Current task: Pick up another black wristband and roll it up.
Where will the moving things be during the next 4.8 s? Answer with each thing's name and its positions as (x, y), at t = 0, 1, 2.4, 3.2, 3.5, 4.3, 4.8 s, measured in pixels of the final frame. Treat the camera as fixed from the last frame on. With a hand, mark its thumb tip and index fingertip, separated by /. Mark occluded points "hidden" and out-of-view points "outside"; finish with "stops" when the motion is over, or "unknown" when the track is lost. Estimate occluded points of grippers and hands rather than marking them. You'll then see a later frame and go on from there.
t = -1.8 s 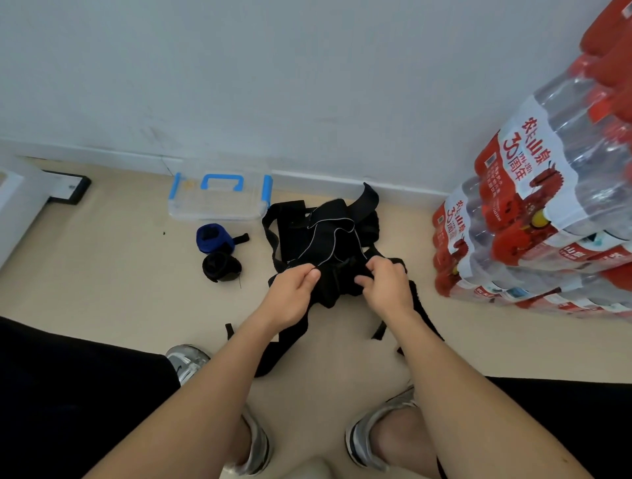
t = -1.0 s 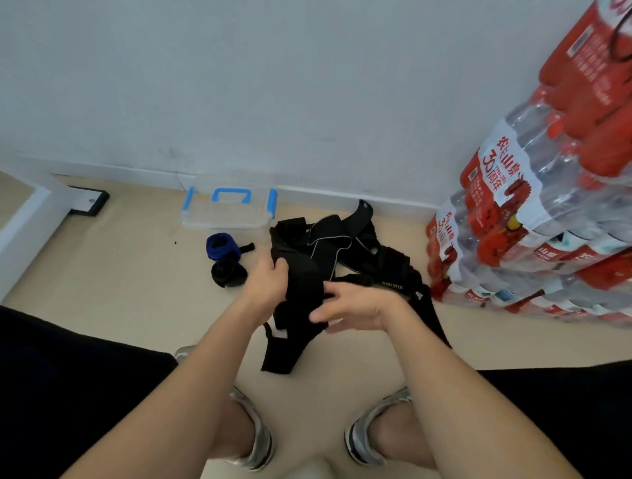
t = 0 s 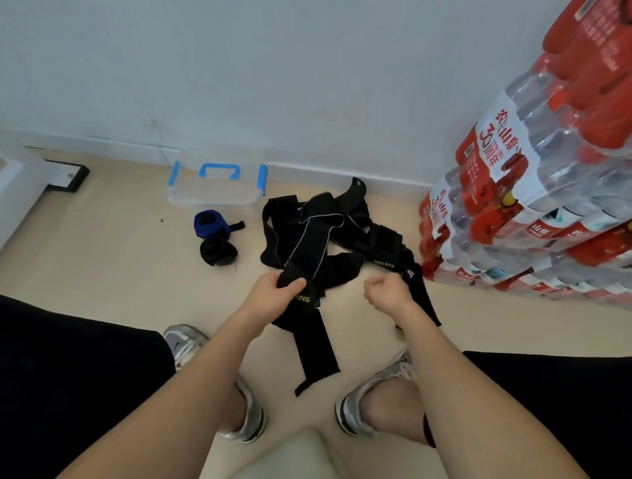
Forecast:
black wristband with yellow lettering: (308, 331) (324, 303) (260, 260) (249, 279) (230, 292) (264, 195) (252, 91)
black wristband with yellow lettering: (403, 265) (392, 151) (355, 229) (282, 263) (278, 243) (381, 99) outside
pile of black straps with gray edging: (318, 235) (318, 235) (320, 246) (314, 244) (313, 268) (315, 252) (315, 252)
left hand: (302, 278)/(303, 283) (321, 233)/(338, 230) (251, 244)/(234, 243) (248, 224)/(258, 243) (247, 216)/(251, 257) (289, 98)/(321, 19) outside
right hand: (369, 286)/(365, 290) (402, 148)/(405, 141) (359, 224)/(349, 216) (300, 291)/(287, 245) (319, 233)/(311, 227) (375, 74)/(350, 67) outside

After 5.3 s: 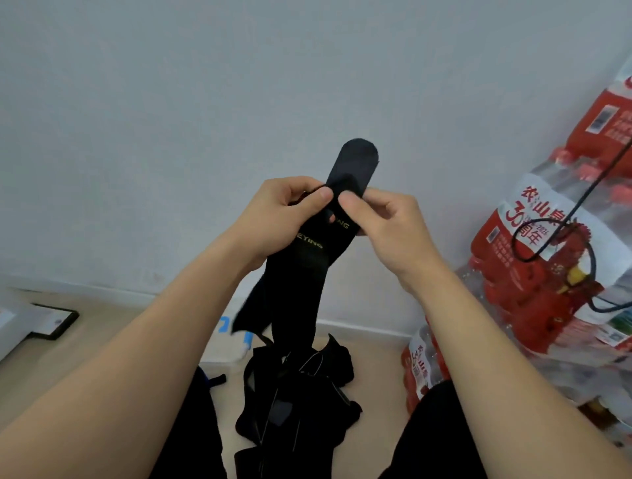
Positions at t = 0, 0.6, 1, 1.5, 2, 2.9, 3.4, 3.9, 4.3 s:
black wristband with yellow lettering: (296, 277) (288, 250) (299, 257) (291, 235) (261, 227) (282, 233) (294, 228) (292, 234) (303, 229)
black wristband with yellow lettering: (334, 225) (380, 275) (365, 279) (368, 292) (386, 260) (341, 288) (349, 278) (325, 276) (334, 285)
left hand: (324, 191)/(332, 205) (284, 181)/(294, 176) (296, 190)/(311, 222) (297, 228)/(305, 224) (265, 223)/(258, 229) (291, 206)/(301, 208) (288, 223)/(298, 208) (304, 248)/(313, 206) (295, 239)/(313, 202)
right hand: (349, 190)/(339, 217) (335, 198)/(348, 230) (325, 205)/(320, 226) (357, 213)/(360, 223) (392, 211)/(365, 199) (308, 236)/(303, 247) (338, 220)/(334, 234) (324, 212)/(337, 211) (314, 218)/(337, 252)

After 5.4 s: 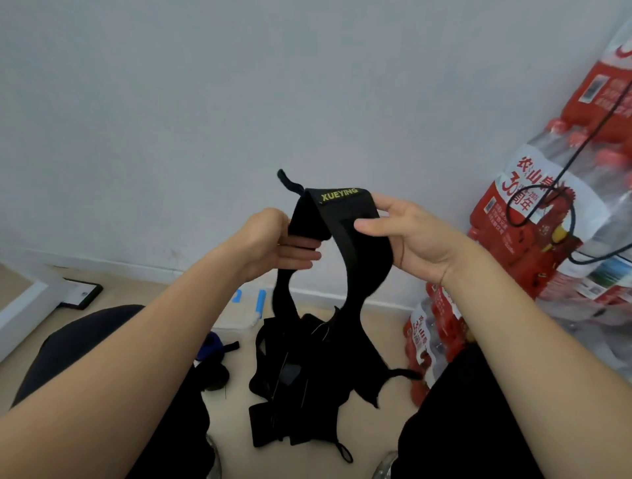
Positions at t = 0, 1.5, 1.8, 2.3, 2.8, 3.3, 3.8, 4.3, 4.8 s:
black wristband with yellow lettering: (301, 237) (313, 296) (346, 316) (315, 287) (307, 278) (310, 289) (311, 289) (320, 291) (321, 293)
black wristband with yellow lettering: (363, 247) (352, 271) (347, 224) (323, 199) (314, 204) (317, 202) (317, 208) (323, 212) (326, 209)
left hand: (284, 240)/(315, 239) (308, 310)/(302, 314) (308, 197)/(319, 221) (311, 171)/(324, 161) (322, 179)/(328, 180) (313, 164)/(323, 161) (315, 186)/(325, 172) (322, 174)/(328, 179) (321, 170)/(327, 177)
right hand: (355, 225)/(339, 210) (351, 235)/(336, 226) (348, 186)/(345, 183) (338, 183)/(339, 181) (337, 174)/(334, 167) (339, 167)/(335, 157) (336, 186)/(335, 172) (344, 190)/(338, 180) (338, 184)/(338, 184)

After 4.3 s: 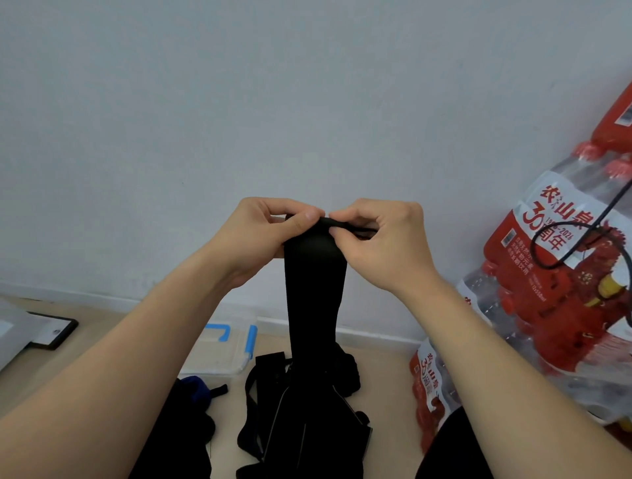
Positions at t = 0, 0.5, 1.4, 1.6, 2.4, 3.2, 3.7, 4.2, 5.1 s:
black wristband with yellow lettering: (314, 358) (315, 359) (318, 363) (324, 361) (320, 357) (326, 354) (336, 349) (331, 329) (329, 283)
black wristband with yellow lettering: (316, 257) (320, 253) (318, 255) (321, 257) (325, 250) (329, 247) (335, 247) (330, 243) (329, 228)
left hand: (314, 213)/(322, 217) (313, 209)/(321, 214) (308, 222)/(315, 218) (312, 221)/(324, 226) (320, 236)/(323, 212) (322, 223)/(325, 222) (324, 224)/(336, 222) (322, 223)/(327, 233) (323, 224)/(328, 220)
right hand: (341, 229)/(334, 218) (334, 222)/(333, 223) (329, 230)/(324, 223) (324, 238)/(322, 217) (335, 221)/(331, 215) (335, 234)/(341, 209) (340, 231)/(342, 214) (333, 245)/(344, 225) (327, 253)/(335, 222)

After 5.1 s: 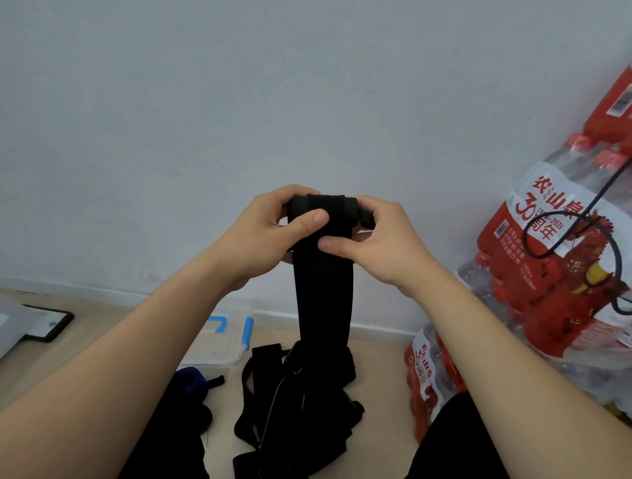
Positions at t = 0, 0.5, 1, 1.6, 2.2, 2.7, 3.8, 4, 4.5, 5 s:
black wristband with yellow lettering: (324, 272) (323, 266) (319, 258) (320, 254) (323, 253) (317, 251) (320, 239) (323, 234) (321, 232) (312, 201)
black wristband with yellow lettering: (324, 217) (322, 225) (321, 225) (319, 221) (321, 224) (319, 229) (320, 217) (323, 215) (321, 219) (305, 184)
pile of black straps with gray edging: (297, 409) (297, 409) (297, 409) (297, 409) (297, 409) (297, 409) (297, 402) (297, 398) (295, 393) (299, 391)
left hand: (318, 213)/(323, 209) (317, 247)/(328, 210) (326, 244)/(330, 220) (319, 226)/(323, 217) (322, 235)/(321, 221) (315, 235)/(323, 218) (320, 237)/(325, 203) (318, 206)/(323, 203) (325, 240)/(322, 204) (302, 188)/(303, 183)
right hand: (322, 242)/(330, 212) (333, 227)/(328, 219) (326, 217)/(329, 222) (328, 219)/(329, 216) (332, 218)/(333, 217) (338, 209)/(328, 219) (333, 210)/(320, 216) (330, 225)/(325, 211) (332, 222)/(328, 214) (331, 302)/(319, 262)

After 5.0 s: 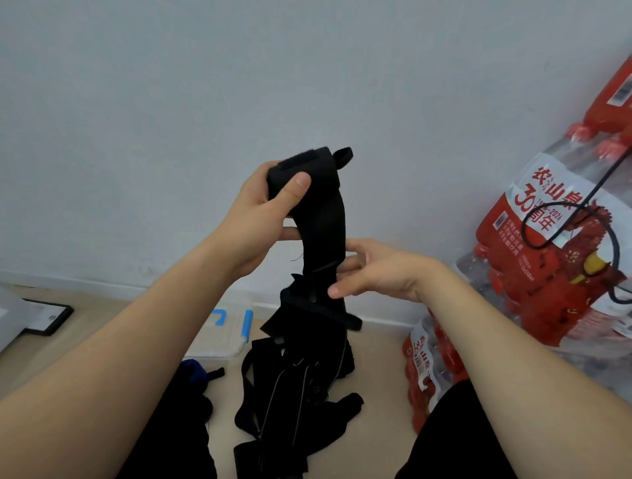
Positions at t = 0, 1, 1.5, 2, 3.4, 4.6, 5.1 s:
black wristband with yellow lettering: (311, 193) (278, 185) (278, 181) (291, 179) (327, 210) (336, 218) (292, 262)
black wristband with yellow lettering: (304, 175) (267, 167) (266, 164) (287, 164) (325, 214) (336, 218) (292, 262)
pile of black straps with gray edging: (299, 380) (313, 374) (307, 369) (308, 397) stops
left hand: (301, 179)/(302, 174) (266, 165)/(255, 164) (266, 165)/(251, 159) (289, 169)/(278, 153) (325, 218)/(330, 185) (341, 235)/(319, 174) (294, 258)/(294, 241)
right hand: (330, 294)/(318, 254) (341, 279)/(328, 276) (338, 248)/(319, 253) (343, 232)/(330, 193) (326, 187)/(317, 190) (341, 187)/(323, 194) (321, 226)/(294, 236)

